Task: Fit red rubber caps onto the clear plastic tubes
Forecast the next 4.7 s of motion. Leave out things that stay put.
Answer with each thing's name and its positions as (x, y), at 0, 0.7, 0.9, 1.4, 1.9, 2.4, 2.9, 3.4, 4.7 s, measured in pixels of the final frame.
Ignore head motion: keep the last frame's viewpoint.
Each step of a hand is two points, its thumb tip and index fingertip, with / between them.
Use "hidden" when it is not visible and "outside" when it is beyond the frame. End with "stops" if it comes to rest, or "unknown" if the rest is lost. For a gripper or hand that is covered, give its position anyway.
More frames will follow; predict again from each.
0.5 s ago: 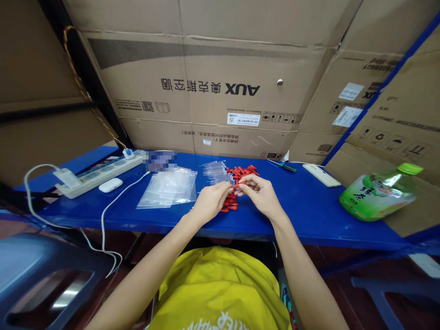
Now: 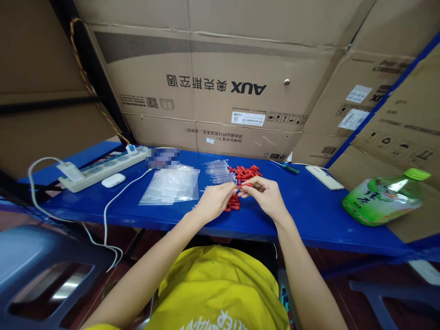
left hand: (234, 191)/(232, 199) (236, 189)/(236, 193) (236, 188)/(237, 189) (234, 189)/(233, 195) (235, 190)/(233, 197) (235, 187)/(233, 194) (235, 190)/(233, 197) (235, 188)/(236, 190) (235, 189)/(233, 195)

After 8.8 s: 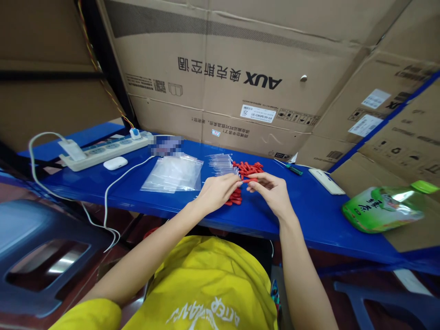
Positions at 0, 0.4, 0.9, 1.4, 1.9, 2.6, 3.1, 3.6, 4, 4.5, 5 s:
red rubber cap: (250, 181) (249, 182) (249, 182) (249, 183) (249, 182) (236, 181) stops
clear plastic tube: (242, 182) (242, 182) (243, 183) (243, 183) (243, 183) (226, 180) hidden hidden hidden hidden hidden
left hand: (240, 183)/(239, 187) (240, 183)/(239, 187) (241, 185)/(239, 189) (241, 185)/(237, 191) (241, 184)/(239, 190) (228, 180)/(230, 181) (229, 181)/(231, 180) (230, 182)/(231, 180) stops
right hand: (249, 183)/(249, 178) (250, 183)/(251, 182) (249, 184)/(250, 183) (249, 183)/(250, 182) (248, 182)/(249, 182) (241, 183)/(237, 175) (244, 182)/(239, 178) stops

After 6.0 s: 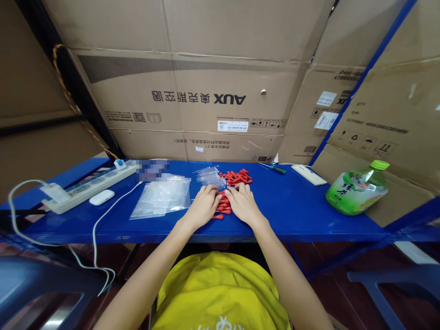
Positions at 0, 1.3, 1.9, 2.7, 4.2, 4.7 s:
red rubber cap: hidden hidden hidden (237, 192) (226, 187) (226, 189)
right hand: (227, 191)/(226, 189) (227, 191)/(225, 191) (226, 192)/(224, 189) (241, 193)/(239, 192) (226, 189)/(225, 188) (226, 188)/(225, 187)

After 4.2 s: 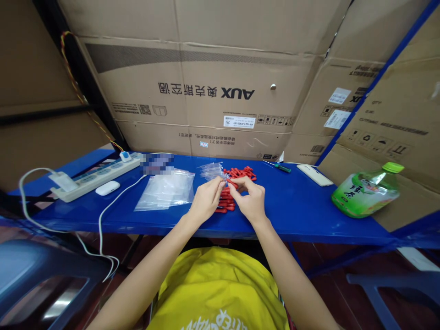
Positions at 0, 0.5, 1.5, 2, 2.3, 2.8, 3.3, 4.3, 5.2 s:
clear plastic tube: (225, 182) (226, 183) (226, 184) (227, 185) (227, 186) (231, 187) stops
left hand: (224, 184)/(223, 192) (225, 186)/(224, 193) (225, 187)/(222, 195) (227, 189)/(224, 194) stops

